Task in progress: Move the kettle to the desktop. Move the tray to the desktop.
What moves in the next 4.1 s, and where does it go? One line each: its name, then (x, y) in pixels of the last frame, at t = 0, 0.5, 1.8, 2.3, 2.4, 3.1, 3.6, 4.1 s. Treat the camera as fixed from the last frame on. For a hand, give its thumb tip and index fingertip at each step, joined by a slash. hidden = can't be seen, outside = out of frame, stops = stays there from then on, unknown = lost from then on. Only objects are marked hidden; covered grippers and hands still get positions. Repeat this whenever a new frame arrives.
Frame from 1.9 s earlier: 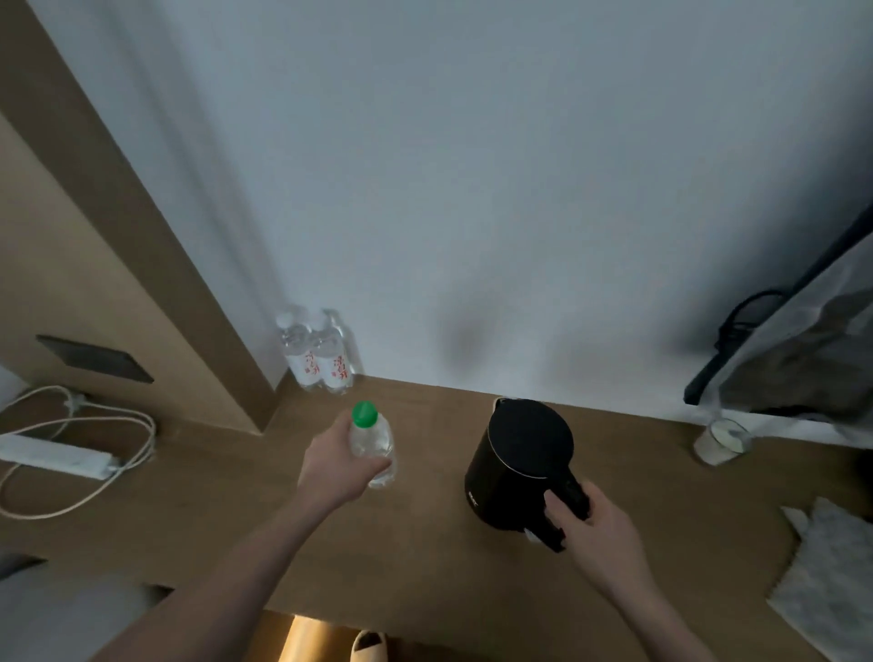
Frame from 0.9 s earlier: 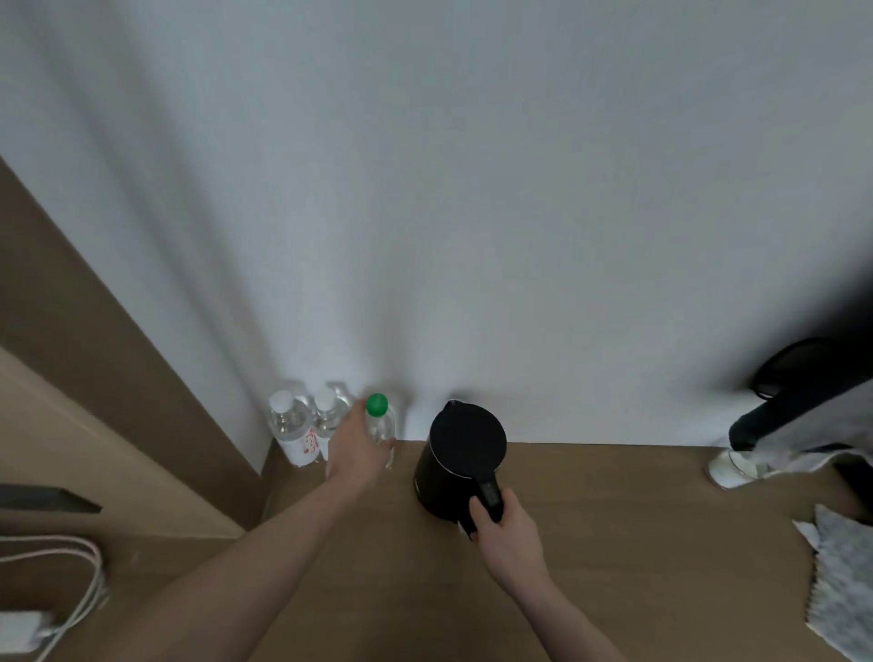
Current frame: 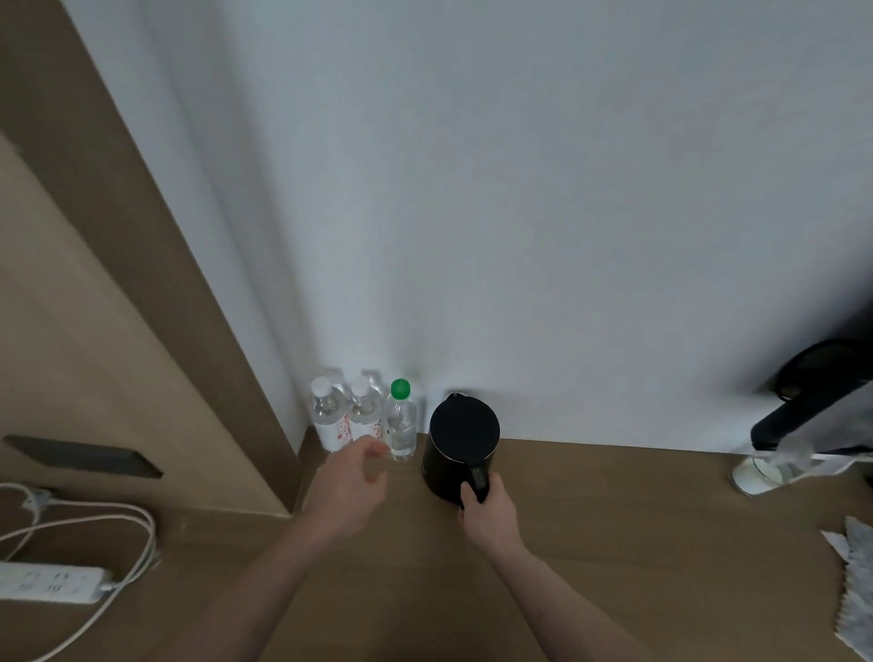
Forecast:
left hand: (386, 469)/(388, 446) (396, 530)/(404, 502) outside outside outside outside outside outside
right hand: (464, 484)/(469, 479) (478, 544)/(507, 503) unknown

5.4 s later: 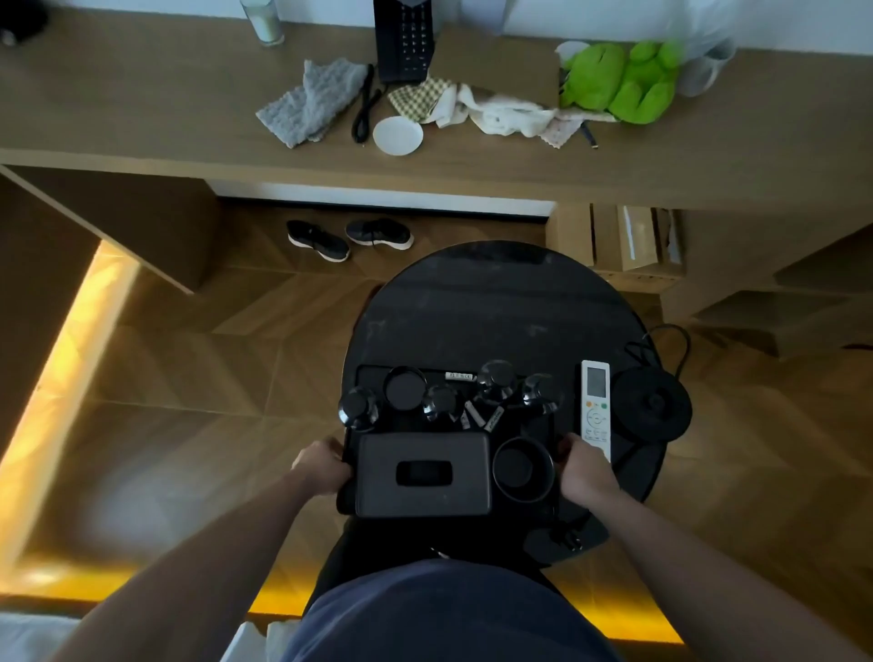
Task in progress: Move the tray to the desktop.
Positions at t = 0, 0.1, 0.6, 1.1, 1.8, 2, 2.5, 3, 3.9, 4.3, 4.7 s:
black tray with tissue box, bottles and cups: (453, 448) (453, 446) (450, 454) (436, 460) (289, 433) (230, 418) (129, 351) (66, 233) (9, 139) (46, 102) (67, 92)
left hand: (344, 470)/(343, 467) (344, 468)/(346, 458) (342, 479)/(349, 468) (319, 501)/(330, 488) (173, 479)/(187, 467) (111, 468)/(129, 455) (5, 415)/(25, 406) outside outside outside outside
right hand: (559, 462)/(559, 452) (562, 465)/(556, 450) (544, 473)/(555, 453) (528, 476)/(538, 457) (387, 432)/(399, 412) (331, 415)/(341, 401) (230, 330)/(240, 317) (155, 213)/(166, 200) (87, 147)/(108, 143) (116, 110)/(133, 107) (137, 100)/(151, 97)

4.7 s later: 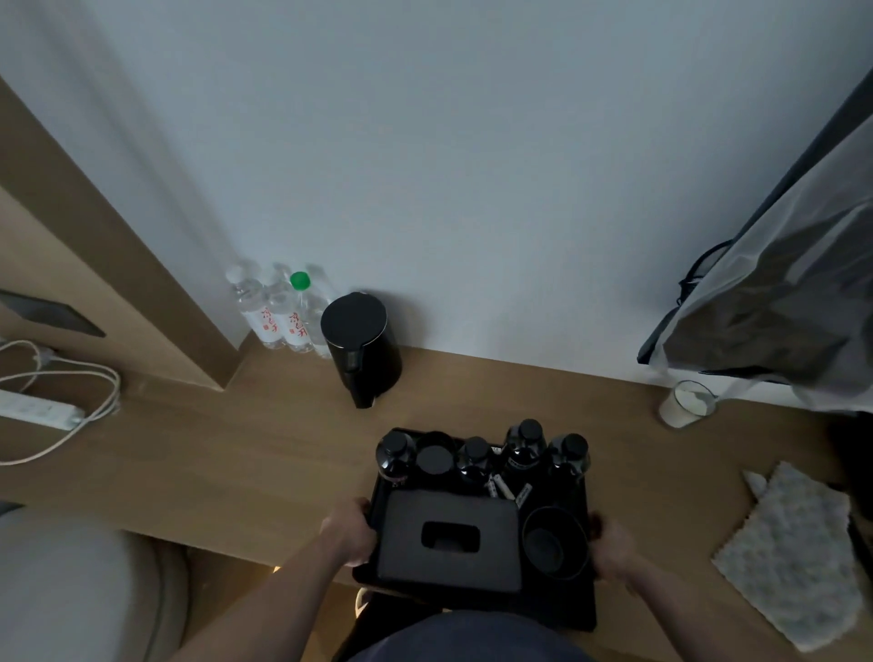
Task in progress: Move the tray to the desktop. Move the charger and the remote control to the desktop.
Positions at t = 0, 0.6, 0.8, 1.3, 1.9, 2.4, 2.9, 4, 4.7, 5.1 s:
black tray with tissue box, bottles and cups: (479, 523) (479, 489) (479, 466) (479, 436) (478, 434) (479, 414) (489, 405) stops
left hand: (361, 534)/(371, 529) (372, 485)/(375, 484) (374, 464)/(375, 460) (376, 434)/(378, 428) (377, 468)/(371, 482) (392, 467)/(377, 462) (361, 572)/(357, 497) outside/(342, 631) unknown
right hand: (569, 542)/(582, 534) (567, 510)/(578, 504) (568, 484)/(578, 480) (565, 451)/(570, 444) unknown

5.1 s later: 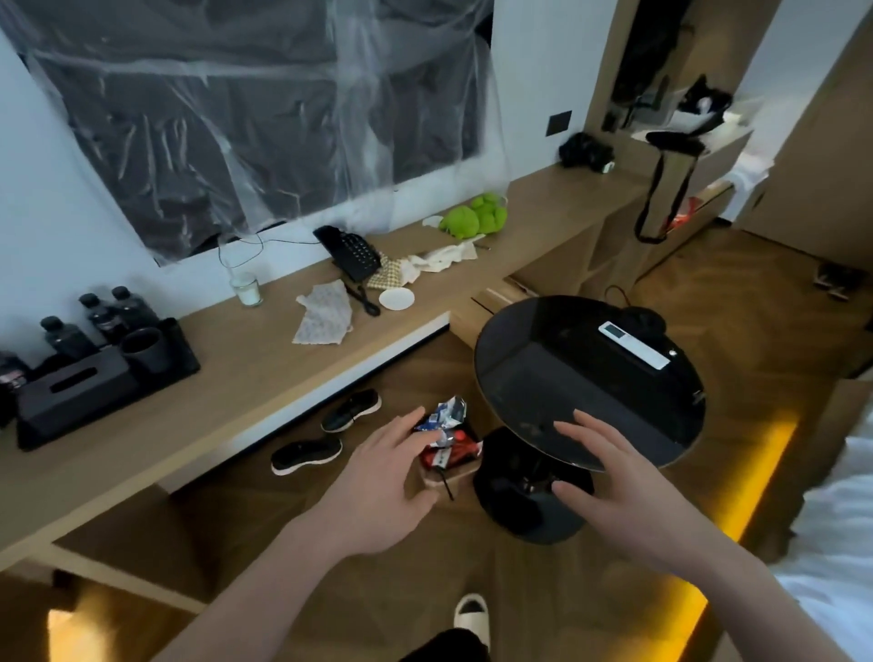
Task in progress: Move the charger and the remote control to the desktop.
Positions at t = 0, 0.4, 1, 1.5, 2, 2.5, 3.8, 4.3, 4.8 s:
white remote control: (633, 345) (633, 345) (633, 345) (633, 345) (633, 345) (626, 340) (637, 379) (638, 408) (518, 406)
round black kettle charging base with cord: (641, 322) (641, 322) (641, 322) (641, 322) (641, 322) (641, 322) (661, 346) (661, 344) (573, 336)
left hand: (441, 487)/(444, 425) (573, 413)/(571, 372) (648, 382)/(629, 354) (675, 382)/(642, 360) (670, 353)/(631, 335) (671, 339)/(627, 334) (688, 374)/(677, 379) (710, 401)/(688, 401) (597, 388)/(553, 393)
right hand: (552, 481)/(554, 416) (657, 416)/(653, 376) (729, 359)/(710, 334) (717, 335)/(695, 318) (691, 324)/(674, 311) (659, 308)/(652, 299) (663, 326)/(656, 324) (674, 315)/(653, 316) (575, 296)/(558, 297)

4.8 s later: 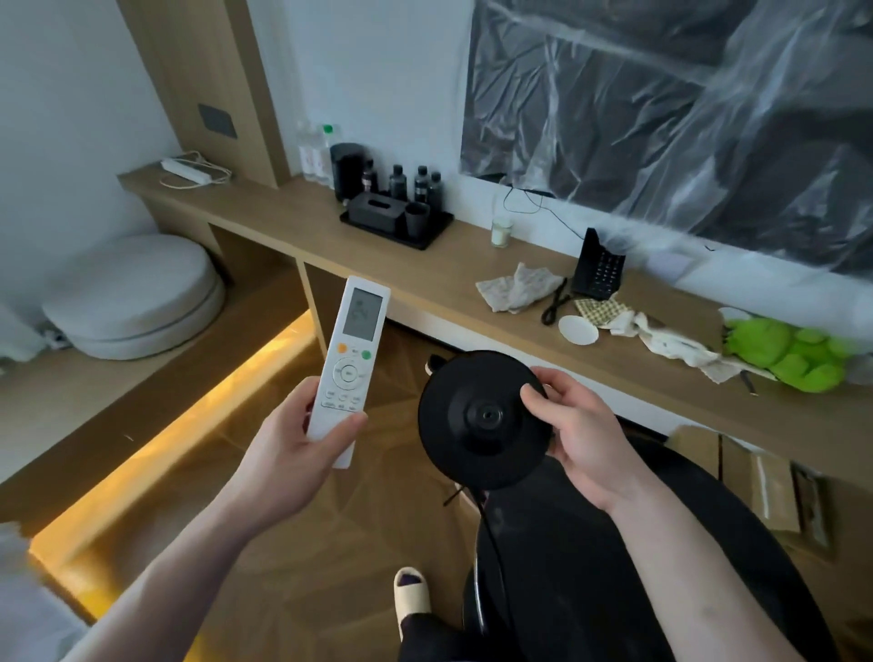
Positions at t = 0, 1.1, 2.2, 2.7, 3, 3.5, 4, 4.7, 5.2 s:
white remote control: (349, 371) (284, 205) (254, 120) (232, 107) (240, 113) (278, 118) (296, 145) (300, 165) (286, 160)
round black kettle charging base with cord: (486, 419) (371, 230) (302, 93) (324, 132) (309, 176) (310, 199) (318, 207) (314, 202) (313, 192)
left hand: (367, 418)/(352, 382) (298, 225)/(289, 213) (256, 125)/(267, 147) (237, 114)/(242, 121) (243, 124)/(249, 126) (283, 130)/(287, 133) (295, 155)/(296, 158) (295, 174)/(297, 176) (279, 173)/(280, 173)
right hand: (523, 388)/(516, 375) (392, 205)/(392, 203) (314, 74)/(312, 74) (341, 120)/(343, 117) (328, 172)/(332, 173) (328, 205)/(334, 208) (332, 216)/(338, 224) (318, 217)/(332, 225) (313, 208)/(335, 217)

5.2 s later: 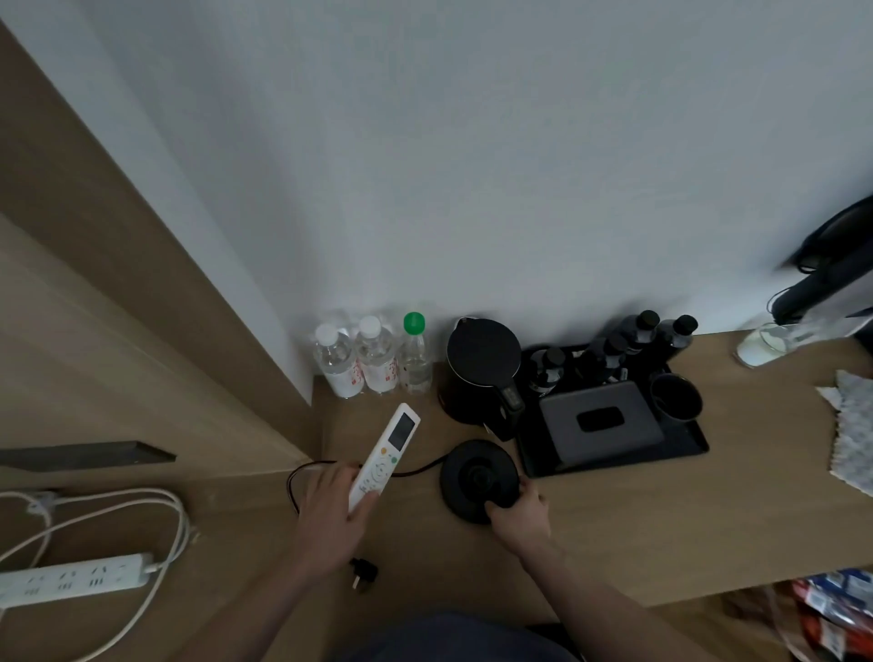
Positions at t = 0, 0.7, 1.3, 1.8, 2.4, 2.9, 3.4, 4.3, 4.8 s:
black electric kettle: (480, 371) (480, 371) (480, 371) (480, 371) (480, 373) (497, 382) (494, 448) (483, 449) (485, 451)
white remote control: (382, 460) (374, 501) (498, 549) (543, 550) (551, 550) stops
left hand: (374, 489)/(365, 479) (373, 515)/(369, 508) (354, 569)/(356, 577) (367, 551)/(359, 539) (459, 550)/(472, 499) (449, 540)/(463, 477) (388, 574)/(397, 515) (459, 539)/(455, 497) (464, 531)/(457, 505)
right hand: (489, 505)/(520, 483) (475, 502)/(512, 479) (483, 544)/(485, 522) (547, 540)/(536, 512) (494, 407)/(498, 405) (522, 424)/(518, 422) (518, 497)/(516, 498) (522, 491)/(530, 492) (533, 485)/(538, 483)

